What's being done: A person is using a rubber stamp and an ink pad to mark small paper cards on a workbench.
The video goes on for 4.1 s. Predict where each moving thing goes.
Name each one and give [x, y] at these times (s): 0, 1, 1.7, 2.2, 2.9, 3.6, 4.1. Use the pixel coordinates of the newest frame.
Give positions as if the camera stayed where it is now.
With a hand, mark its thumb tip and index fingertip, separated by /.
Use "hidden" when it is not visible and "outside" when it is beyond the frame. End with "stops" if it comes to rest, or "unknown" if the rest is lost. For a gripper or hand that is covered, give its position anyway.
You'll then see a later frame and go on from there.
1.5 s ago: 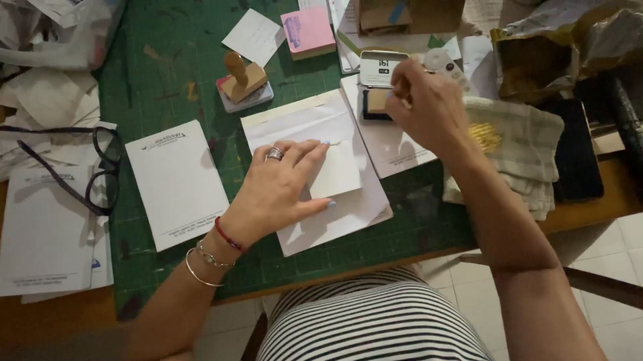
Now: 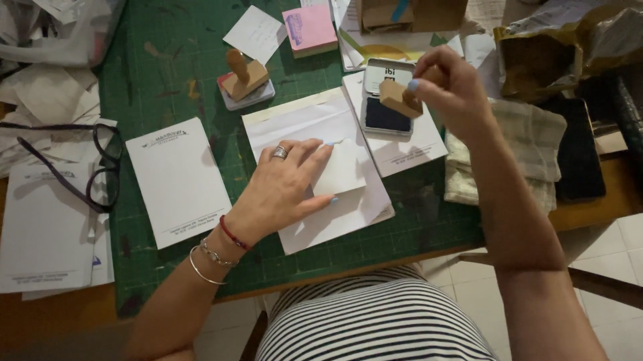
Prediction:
wooden rubber stamp: [402, 97] [385, 113] [347, 171] [325, 179] [324, 182] [397, 111] [403, 105]
small stapled pad of white cards: [338, 167] [339, 167] [331, 164] [326, 158] [328, 159] [337, 166] [338, 166]
right hand: [414, 86]/[417, 76] [397, 94]/[403, 97] [359, 155]/[362, 149] [331, 168]/[335, 164] [325, 173]/[335, 169] [415, 80]/[415, 93] [420, 78]/[426, 88]

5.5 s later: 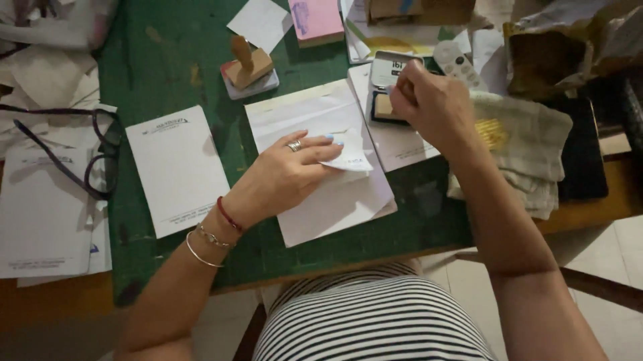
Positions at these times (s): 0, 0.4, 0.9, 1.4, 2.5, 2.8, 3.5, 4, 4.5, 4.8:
wooden rubber stamp: [387, 106] [412, 101] [329, 173] [327, 176] [403, 101] [387, 108] [388, 106] [388, 106] [410, 109] [335, 180]
small stapled pad of white cards: [345, 155] [344, 158] [332, 151] [326, 158] [343, 158] [342, 158] [342, 157] [344, 157] [342, 159] [329, 156]
left hand: [334, 175]/[331, 174] [325, 187]/[341, 152] [317, 163]/[337, 148] [318, 162]/[334, 152] [329, 192]/[339, 150] [330, 192]/[340, 150] [329, 192]/[340, 150] [327, 176]/[337, 164] [319, 155]/[324, 133] [316, 149]/[320, 124]
right hand: [394, 87]/[407, 90] [432, 67]/[440, 82] [331, 162]/[337, 156] [328, 160]/[333, 156] [416, 70]/[425, 82] [398, 83]/[406, 93] [398, 84]/[409, 92] [398, 85]/[407, 92] [435, 79]/[442, 97] [340, 165]/[344, 164]

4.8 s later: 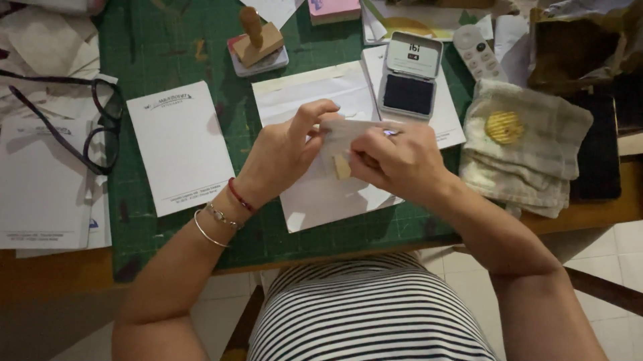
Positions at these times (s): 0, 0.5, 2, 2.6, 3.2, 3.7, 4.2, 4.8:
wooden rubber stamp: [344, 165] [339, 161] [414, 90] [408, 88] [404, 89] [405, 90] [404, 90] [420, 98]
small stapled pad of white cards: [339, 140] [332, 144] [353, 146] [352, 146] [355, 146] [354, 146] [356, 143] [349, 142]
left hand: [325, 132]/[332, 106] [327, 133]/[342, 131] [327, 146]/[344, 135] [328, 145]/[343, 136] [338, 178]/[347, 138] [336, 175]/[346, 138] [337, 159]/[334, 153] [328, 132]/[329, 107]
right hand: [350, 151]/[354, 149] [340, 146]/[347, 143] [426, 66]/[436, 75] [415, 64]/[425, 72] [417, 65]/[428, 75] [417, 67]/[427, 74] [417, 67]/[428, 75] [452, 65]/[452, 83]

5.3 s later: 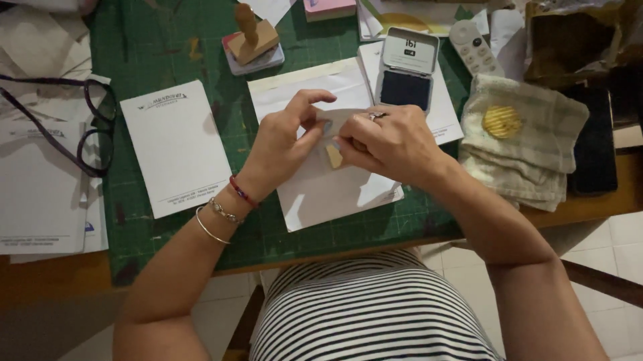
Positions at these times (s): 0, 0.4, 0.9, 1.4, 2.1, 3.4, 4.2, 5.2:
wooden rubber stamp: [337, 154] [334, 157] [335, 160] [411, 83] [424, 84] [424, 84] [424, 84] [402, 84]
small stapled pad of white cards: [334, 135] [330, 138] [328, 138] [352, 144] stops
left hand: [321, 125]/[332, 98] [322, 125]/[334, 97] [326, 135]/[337, 97] [323, 137]/[327, 146] [328, 140]/[338, 136] [324, 139]/[341, 131] [326, 141]/[340, 132] [333, 171]/[342, 135]
right hand: [337, 141]/[348, 137] [333, 146]/[344, 140] [335, 145]/[347, 143] [414, 69]/[423, 50] [515, 130]/[519, 121] [490, 180]/[509, 164] [442, 88]/[460, 48] [414, 69]/[425, 67]

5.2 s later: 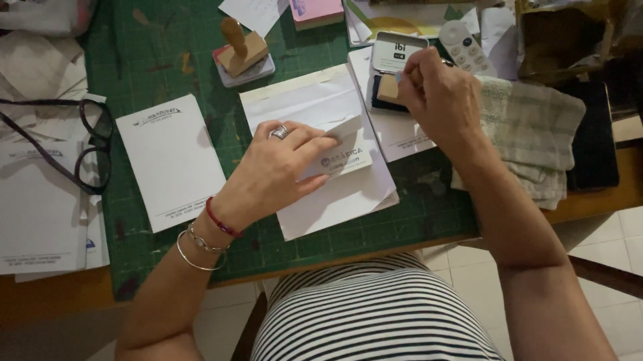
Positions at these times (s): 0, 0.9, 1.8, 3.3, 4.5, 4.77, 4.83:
wooden rubber stamp: [392, 89] [391, 89] [393, 88] [415, 194] [333, 164] [327, 164] [326, 164]
small stapled pad of white cards: [343, 147] [345, 148] [342, 150] [341, 152] [328, 140] stops
left hand: [326, 179]/[333, 142] [328, 155]/[322, 158] [315, 150]/[318, 153] [323, 162]/[329, 151] [321, 161]/[335, 127] [315, 158]/[331, 125] [314, 160]/[331, 125]
right hand: [403, 73]/[414, 71] [403, 73]/[412, 71] [408, 72]/[415, 71] [400, 171]/[365, 158] [340, 157]/[343, 145] [330, 154]/[334, 146] [329, 153]/[333, 145]

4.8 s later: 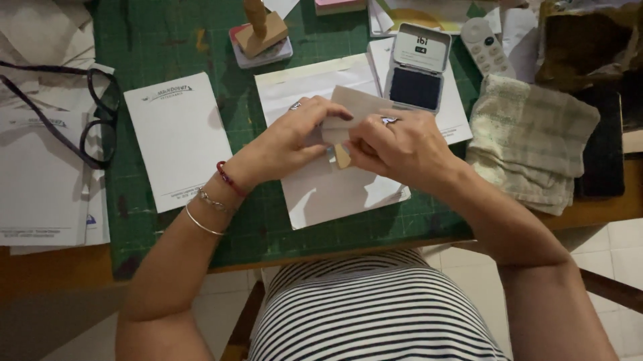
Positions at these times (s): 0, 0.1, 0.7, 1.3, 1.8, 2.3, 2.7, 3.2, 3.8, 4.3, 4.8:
wooden rubber stamp: [344, 154] [343, 154] [341, 153] [343, 151] [435, 106] [426, 77] [412, 82] [410, 82] [409, 82] [413, 80] [395, 135]
small stapled pad of white cards: [341, 130] [340, 131] [338, 130] [341, 127] [356, 143] [361, 143] [358, 142] [361, 142] [362, 140] [360, 144] [355, 139]
left hand: [329, 147]/[349, 115] [328, 149]/[349, 115] [327, 154]/[350, 115] [327, 138]/[350, 115] [321, 135]/[351, 133] [337, 178]/[352, 133] [338, 175]/[352, 134] [341, 167]/[351, 133] [338, 151]/[346, 143] [339, 136]/[343, 127] [330, 125]/[339, 104]
right hand: [347, 144]/[353, 136] [346, 143]/[351, 135] [346, 148]/[349, 134] [346, 145]/[352, 136] [463, 75]/[465, 83] [437, 56]/[451, 57] [424, 54]/[435, 64] [427, 53]/[437, 66] [424, 55]/[434, 70] [426, 52]/[439, 64] [412, 110]/[418, 118]

